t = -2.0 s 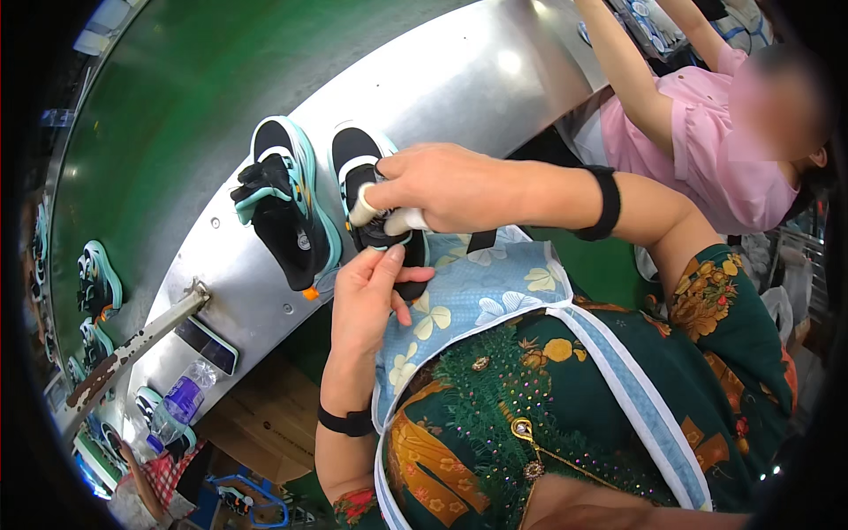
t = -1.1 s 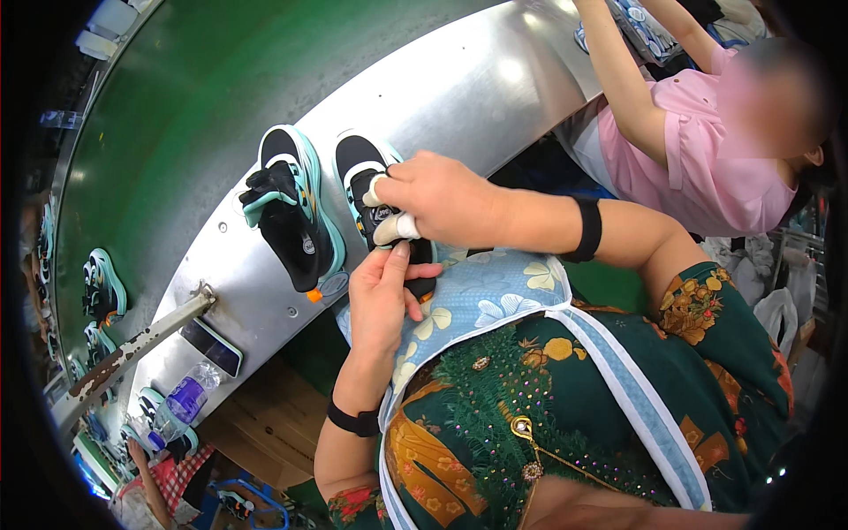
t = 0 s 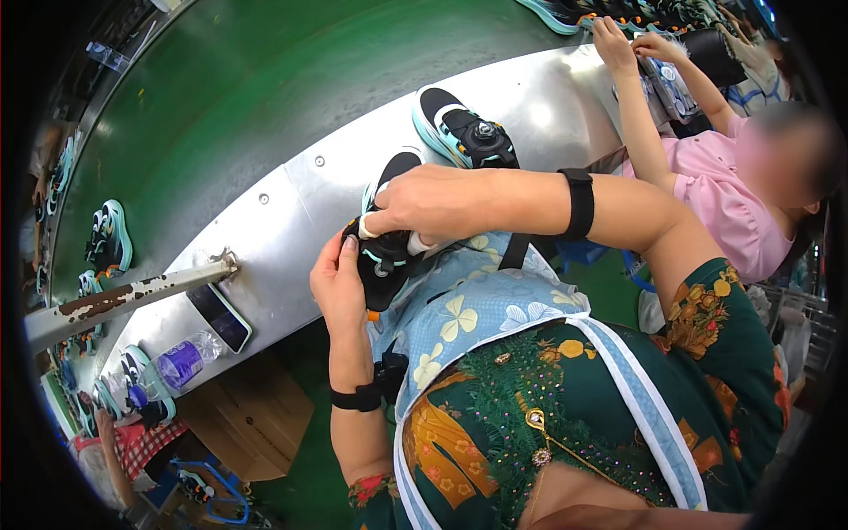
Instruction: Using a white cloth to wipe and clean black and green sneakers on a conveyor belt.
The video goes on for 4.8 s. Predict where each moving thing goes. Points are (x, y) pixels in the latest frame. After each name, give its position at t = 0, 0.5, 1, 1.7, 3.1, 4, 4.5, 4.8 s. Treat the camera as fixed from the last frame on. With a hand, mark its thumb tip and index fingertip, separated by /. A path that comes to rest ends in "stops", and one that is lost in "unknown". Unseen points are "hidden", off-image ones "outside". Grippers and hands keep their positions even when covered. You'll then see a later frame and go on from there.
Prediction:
black and mint sneaker: (464, 132) (464, 132) (464, 132) (464, 132) (464, 132) (464, 132) (452, 181) (320, 66)
black and mint sneaker: (390, 228) (382, 226) (382, 224) (374, 224) (378, 216) (388, 227) (399, 179) (275, 57)
left hand: (351, 238)/(356, 226) (384, 258)/(397, 271) (389, 270)/(407, 271) (391, 267)/(411, 269) (387, 258)/(412, 261) (408, 300)/(398, 272) (432, 246)/(451, 217) (293, 108)/(295, 90)
right hand: (412, 236)/(377, 225) (422, 252)/(379, 233) (394, 260)/(371, 232) (393, 252)/(390, 226) (393, 255)/(376, 238) (501, 186)/(472, 160) (517, 218)/(503, 212) (535, 48)/(522, 26)

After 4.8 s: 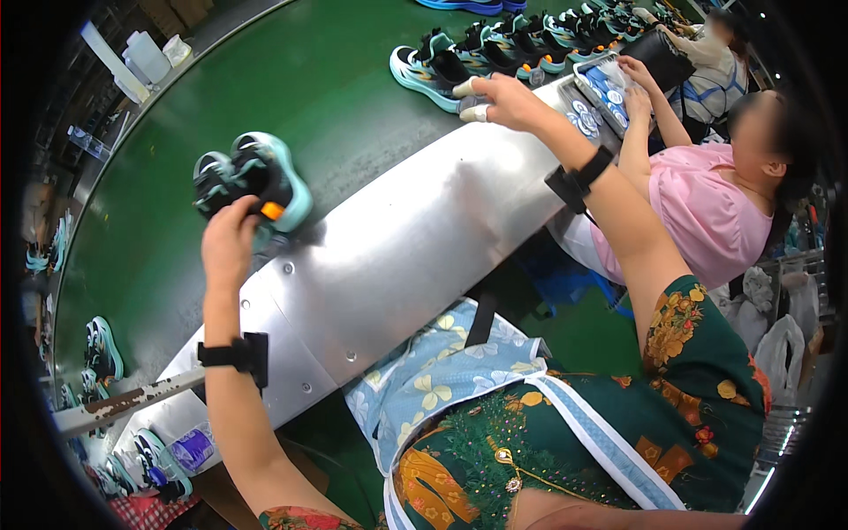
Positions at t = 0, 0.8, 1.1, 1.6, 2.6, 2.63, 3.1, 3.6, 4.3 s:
black and mint sneaker: (272, 179) (213, 219) stops
black and mint sneaker: (223, 189) (187, 261) stops
black and mint sneaker: (427, 76) (351, 235) (354, 299) (368, 320) (362, 308) (363, 309) (363, 309) (362, 309) (369, 303)
black and mint sneaker: (464, 62) (421, 215) (422, 235) (407, 243) stops
left hand: (255, 221)/(254, 203) (385, 266)/(354, 249) (332, 326)/(323, 299) (339, 325)/(339, 308) (378, 337)/(390, 335) (378, 337)/(390, 334) (378, 337)/(391, 333) (380, 337)/(393, 336) (389, 332)/(407, 335)
right hand: (472, 116)/(456, 96) (445, 286)/(407, 254) (461, 284)/(429, 261) (393, 305)/(354, 301) (380, 325)/(371, 304) (379, 327)/(369, 306) (377, 327)/(364, 305) (378, 325)/(360, 307) (383, 318)/(367, 297)

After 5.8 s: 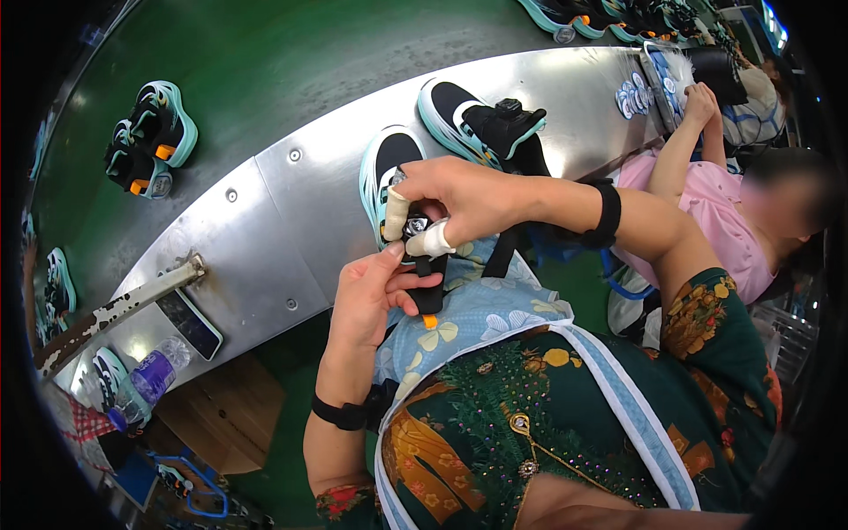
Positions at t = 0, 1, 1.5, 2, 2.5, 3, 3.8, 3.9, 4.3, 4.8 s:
black and mint sneaker: (404, 215) (397, 215) (280, 205) stops
black and mint sneaker: (482, 130) (494, 150) (444, 235) (433, 223) (432, 225) (431, 220) (435, 215) stops
left hand: (393, 240)/(418, 258) (412, 300)/(405, 280) (364, 277)/(357, 248) (380, 228)/(387, 230) (418, 256)/(433, 264) (416, 254)/(436, 259) (424, 250)/(444, 259) (424, 250)/(444, 258) (431, 246)/(455, 258) (424, 240)/(454, 252)
right hand: (419, 251)/(400, 233) (542, 207)/(527, 172) (503, 264)/(477, 245) (462, 236)/(414, 224) (449, 249)/(414, 219) (437, 247)/(411, 215) (441, 242)/(433, 207) (446, 245)/(437, 209) (459, 247)/(437, 218) (450, 241)/(422, 214)

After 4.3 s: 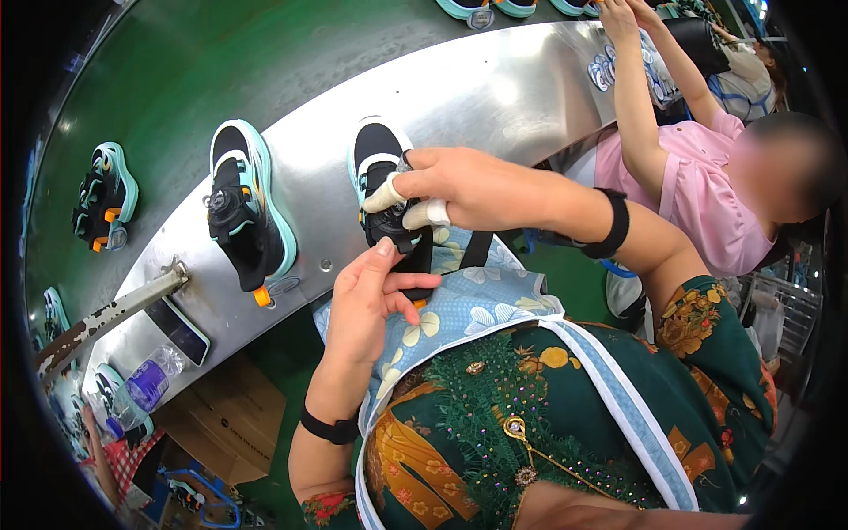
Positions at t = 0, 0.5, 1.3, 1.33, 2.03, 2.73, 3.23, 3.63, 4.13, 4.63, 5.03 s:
black and mint sneaker: (249, 208) (249, 208) (249, 208) (249, 208) (249, 208) (147, 67) (119, 119) stops
black and mint sneaker: (390, 196) (392, 203) (391, 199) (393, 200) (339, 204) (187, 48) (160, 96) stops
black and mint sneaker: hidden hidden hidden hidden outside outside outside (301, 183) (340, 242) (353, 231) (336, 228)
black and mint sneaker: hidden hidden hidden hidden outside outside outside (375, 143) (451, 130) stops
left hand: (383, 235)/(413, 246) (377, 229)/(413, 240) (372, 226)/(409, 243) (373, 226)/(410, 242) (352, 284)/(340, 264) (203, 48)/(189, 45) (378, 218)/(381, 210) (328, 216)/(305, 203) (318, 256)/(313, 229) (308, 262)/(319, 258) (351, 258)/(367, 261)
right hand: (413, 233)/(387, 206) (404, 228)/(373, 203) (417, 222)/(372, 190) (417, 219)/(375, 197) (433, 191)/(414, 177) (487, 3)/outside (465, 18)/outside (397, 203)/(371, 189) (400, 195)/(345, 183) (380, 237)/(324, 228) (353, 250)/(331, 228)

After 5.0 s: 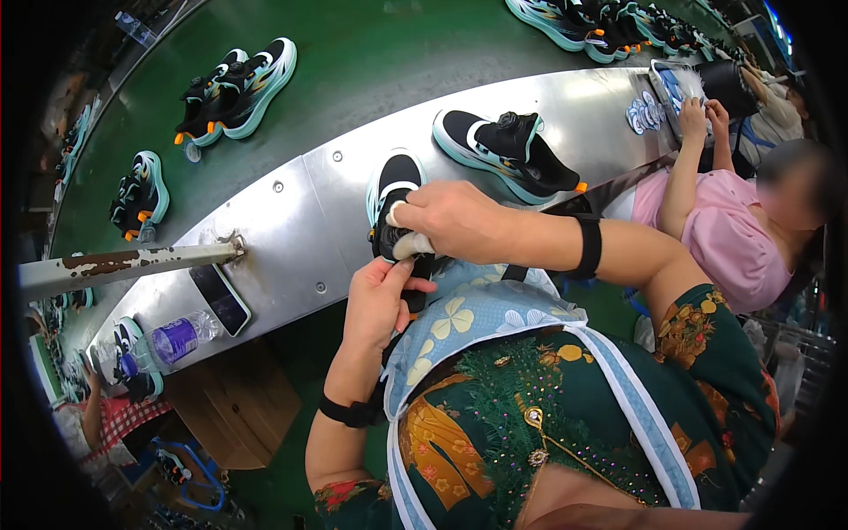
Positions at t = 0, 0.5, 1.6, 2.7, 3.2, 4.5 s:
black and mint sneaker: (400, 223) (396, 224) (406, 217) (413, 213) (412, 221) (342, 196)
black and mint sneaker: (505, 155) (505, 155) (505, 155) (505, 155) (511, 150) (460, 185)
left hand: (406, 256)/(419, 263) (412, 256)/(425, 264) (422, 253)/(437, 256) (404, 240)/(429, 250) (434, 295)/(420, 260) (435, 235)/(432, 226)
right hand: (411, 247)/(394, 225) (416, 245)/(405, 226) (414, 242)/(402, 220) (443, 235)/(397, 220) (584, 181)/(566, 160) (469, 209)/(438, 173)

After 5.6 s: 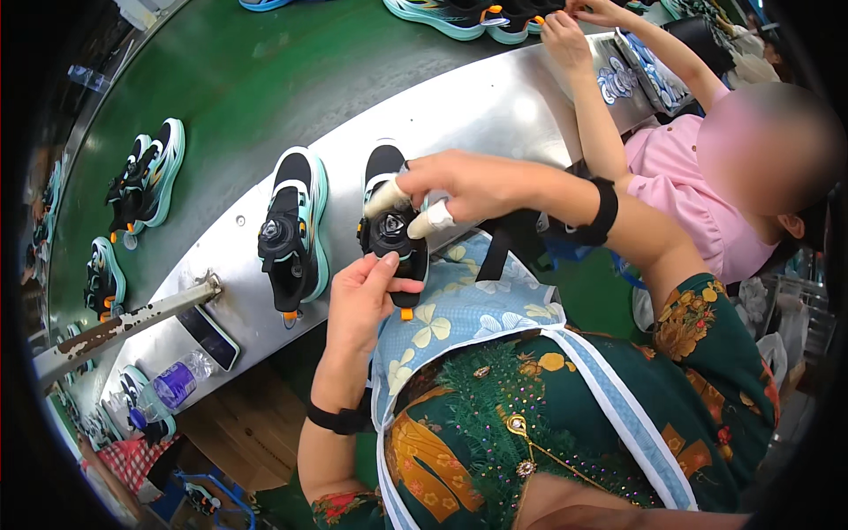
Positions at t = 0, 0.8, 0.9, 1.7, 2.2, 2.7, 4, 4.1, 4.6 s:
black and mint sneaker: (395, 225) (386, 220) (387, 220) (390, 216) (389, 222) (353, 222) (219, 111) stops
black and mint sneaker: hidden hidden hidden hidden hidden (397, 31) (326, 186) stops
left hand: (393, 256)/(401, 268) (398, 257)/(411, 266) (397, 256)/(411, 266) (404, 254)/(418, 264) (399, 255)/(415, 264) (375, 312)/(362, 280) (305, 231)/(291, 208) (322, 248)/(310, 228) (380, 249)/(383, 252)
right hand: (420, 241)/(381, 218) (387, 239)/(391, 211) (392, 240)/(393, 212) (400, 238)/(392, 214) (396, 214)/(377, 190) (418, 254)/(389, 206) (475, 282)/(421, 258) (476, 224)/(429, 195) (456, 237)/(411, 224)

